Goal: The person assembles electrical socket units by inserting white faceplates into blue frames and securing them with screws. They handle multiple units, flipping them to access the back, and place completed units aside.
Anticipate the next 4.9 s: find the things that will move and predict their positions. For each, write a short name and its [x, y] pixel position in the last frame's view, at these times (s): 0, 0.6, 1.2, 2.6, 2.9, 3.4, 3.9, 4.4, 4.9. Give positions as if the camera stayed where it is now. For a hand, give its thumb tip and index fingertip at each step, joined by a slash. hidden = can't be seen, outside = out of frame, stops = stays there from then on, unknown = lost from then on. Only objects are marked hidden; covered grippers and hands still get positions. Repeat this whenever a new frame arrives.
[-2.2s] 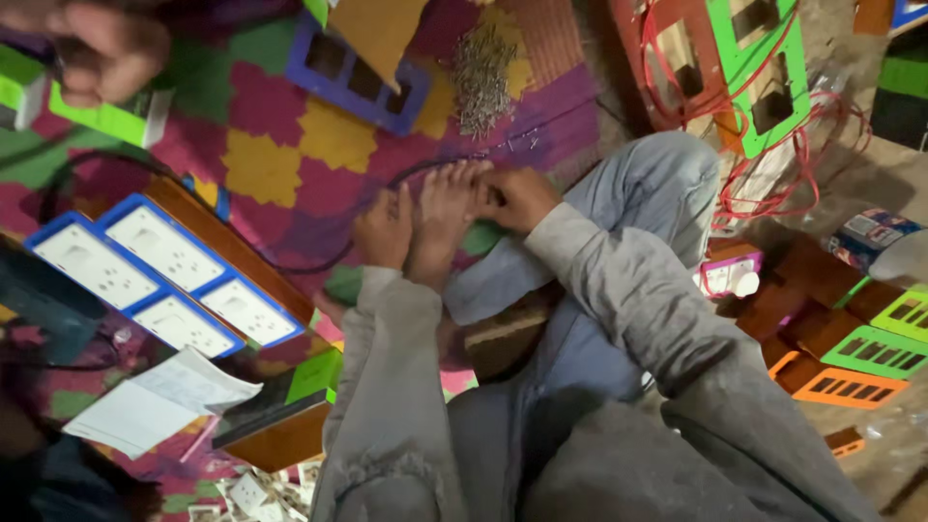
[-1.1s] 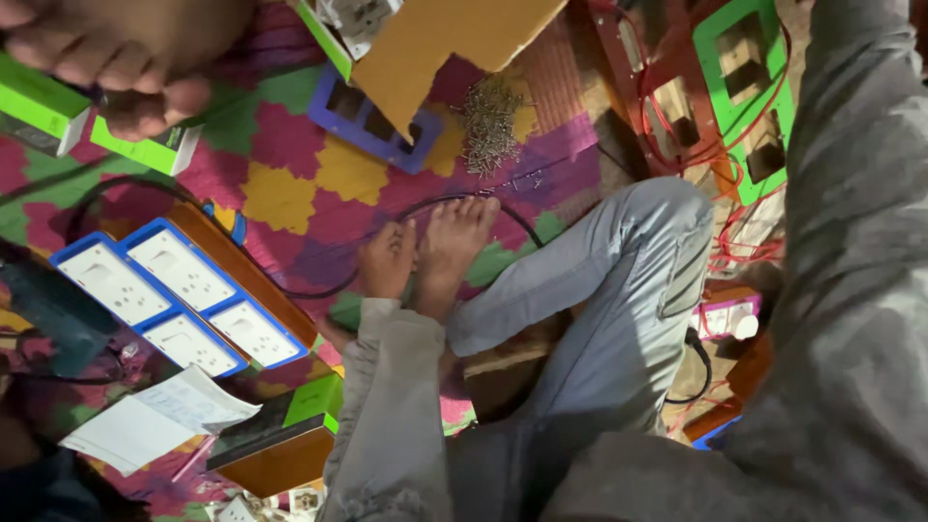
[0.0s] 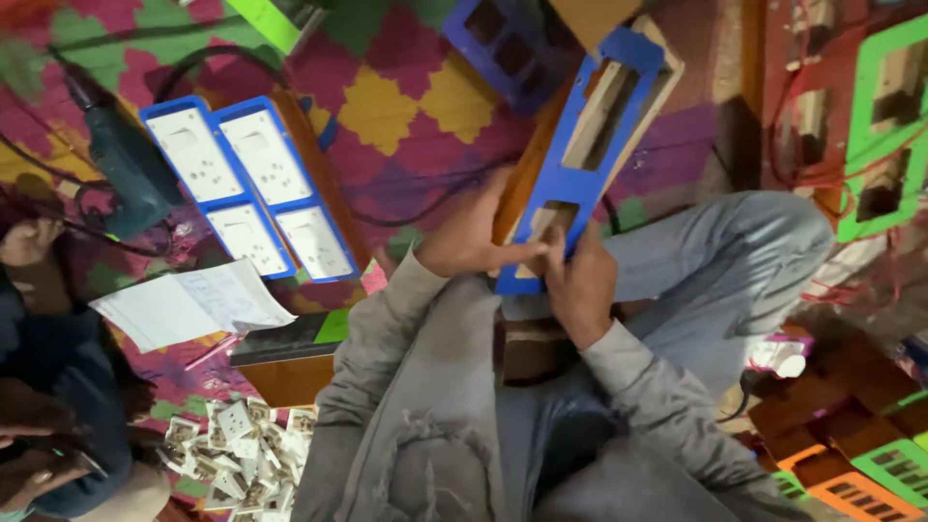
blue plastic frame: [577, 167] [695, 191] [691, 162] [574, 196] [599, 196] [603, 190] [594, 185] [604, 204] [597, 216]
long open wooden box: [583, 142] [466, 155] [410, 132] stops
white switch-socket faceplate: hidden hidden hidden hidden [919, 1] [560, 197] [548, 197] [552, 209] [552, 209]
left hand: [538, 251]/[526, 169] [409, 212]/[412, 143] [464, 155]/[446, 116] [491, 166]/[533, 143] [493, 151]/[548, 146] [487, 151]/[550, 140] [486, 159]/[541, 151] [542, 220]/[552, 164] [541, 210]/[535, 160]
right hand: [550, 230]/[568, 221] [635, 265]/[619, 283] [654, 248]/[622, 261] outside [914, 52]/[920, 12] [584, 268]/[579, 233] [557, 240]/[567, 171] [556, 262]/[574, 169] [643, 68]/[650, 59]

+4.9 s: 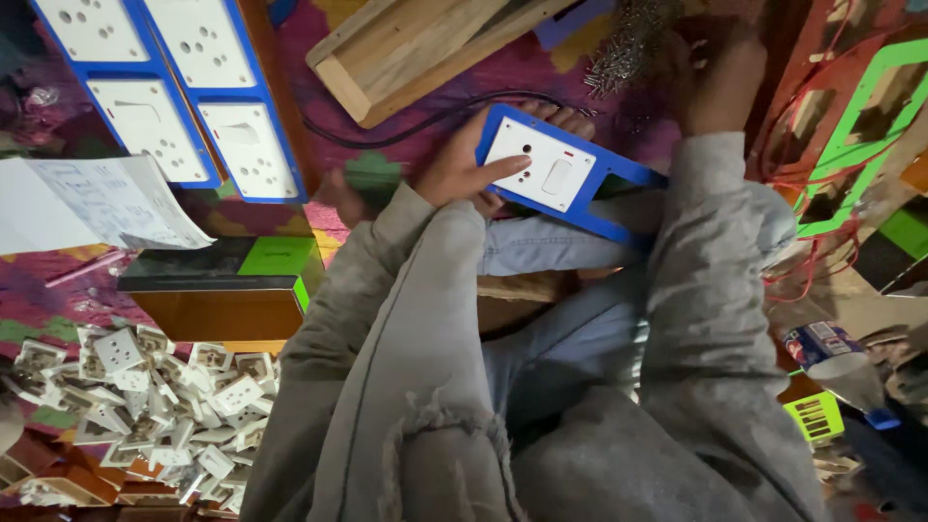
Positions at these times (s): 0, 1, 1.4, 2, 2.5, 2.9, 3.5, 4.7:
blue plastic frame: [583, 180] [597, 182] [592, 182] [592, 186] [587, 165] [599, 155] [578, 180] [400, 70]
white switch-socket faceplate: [539, 164] [558, 175] [548, 179] [549, 184] [547, 155] [540, 133] [525, 165] [426, 130]
small metal screw: hidden [588, 133] [546, 163] hidden hidden hidden hidden hidden
left hand: [530, 163]/[531, 104] [527, 178]/[543, 104] [523, 184]/[542, 101] [527, 192]/[538, 99] [510, 164]/[506, 95] [516, 183]/[507, 84] [518, 222]/[489, 109] [347, 127]/[455, 118]
right hand: [669, 23]/[678, 14] [617, 128]/[608, 123] [560, 145]/[559, 144] [531, 155]/[559, 138] [555, 219]/[571, 112] [558, 197]/[570, 105] [545, 224]/[548, 137] [634, 91]/[647, 80]

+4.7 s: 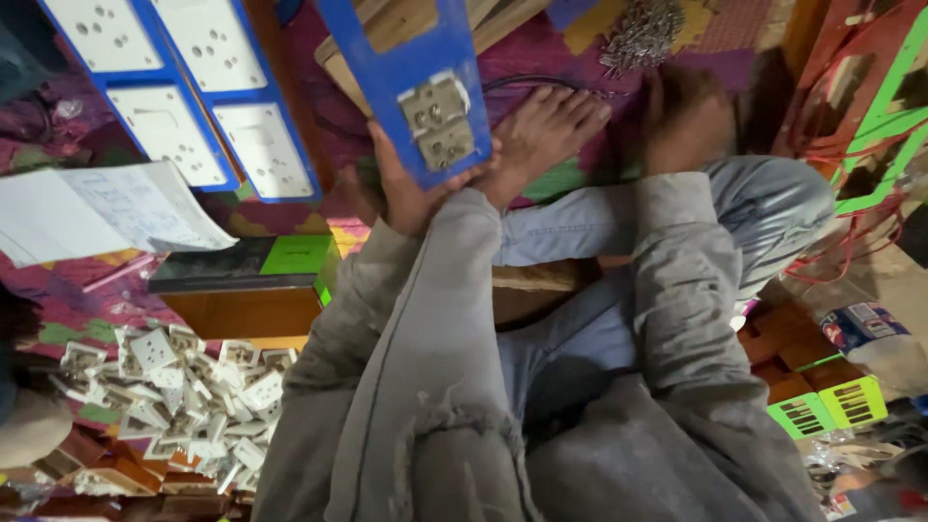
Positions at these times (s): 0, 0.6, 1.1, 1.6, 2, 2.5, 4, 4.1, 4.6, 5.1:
blue plastic frame: [410, 61] [403, 50] [408, 59] [411, 60] [412, 61] [412, 66] [415, 62] [413, 60] [448, 59] [474, 81]
white switch-socket faceplate: [439, 122] [426, 89] [430, 88] [434, 90] [435, 91] [432, 93] [434, 89] [434, 89] [413, 96] [484, 150]
left hand: [360, 122]/[468, 108] [361, 89]/[456, 72] [366, 97]/[440, 77] [371, 97]/[436, 79] [373, 99]/[435, 83] [371, 92]/[438, 74] [371, 91]/[448, 75] [370, 89]/[439, 72] [442, 134]/[395, 106] [480, 123]/[459, 72]
right hand: [654, 68]/[668, 57] [554, 126]/[563, 114] [490, 140]/[490, 123] [485, 131]/[487, 114] [484, 131]/[489, 117] [474, 132]/[494, 121] [491, 147]/[499, 120] [488, 144]/[488, 120] [427, 154]/[458, 78] [529, 116]/[528, 83]

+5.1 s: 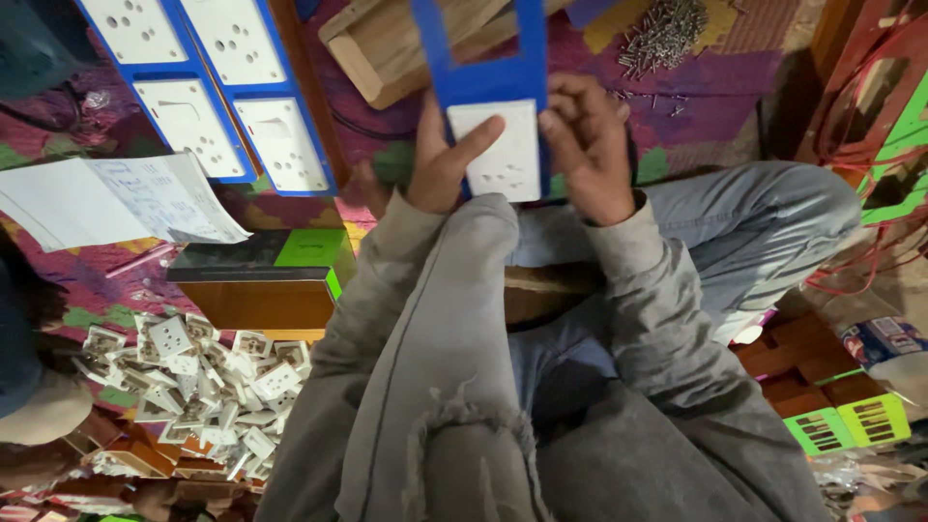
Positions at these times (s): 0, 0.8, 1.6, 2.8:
blue plastic frame: [489, 80] [523, 78] [526, 78] [504, 69]
white switch-socket faceplate: [497, 149] [521, 151] [525, 144] [513, 135]
left hand: [493, 121]/[474, 70] [525, 113]/[520, 94] [527, 107]/[524, 92] [505, 98]/[490, 61]
right hand: [543, 115]/[544, 83] [739, 6]/outside [586, 113]/[584, 105] [545, 106]/[568, 75]

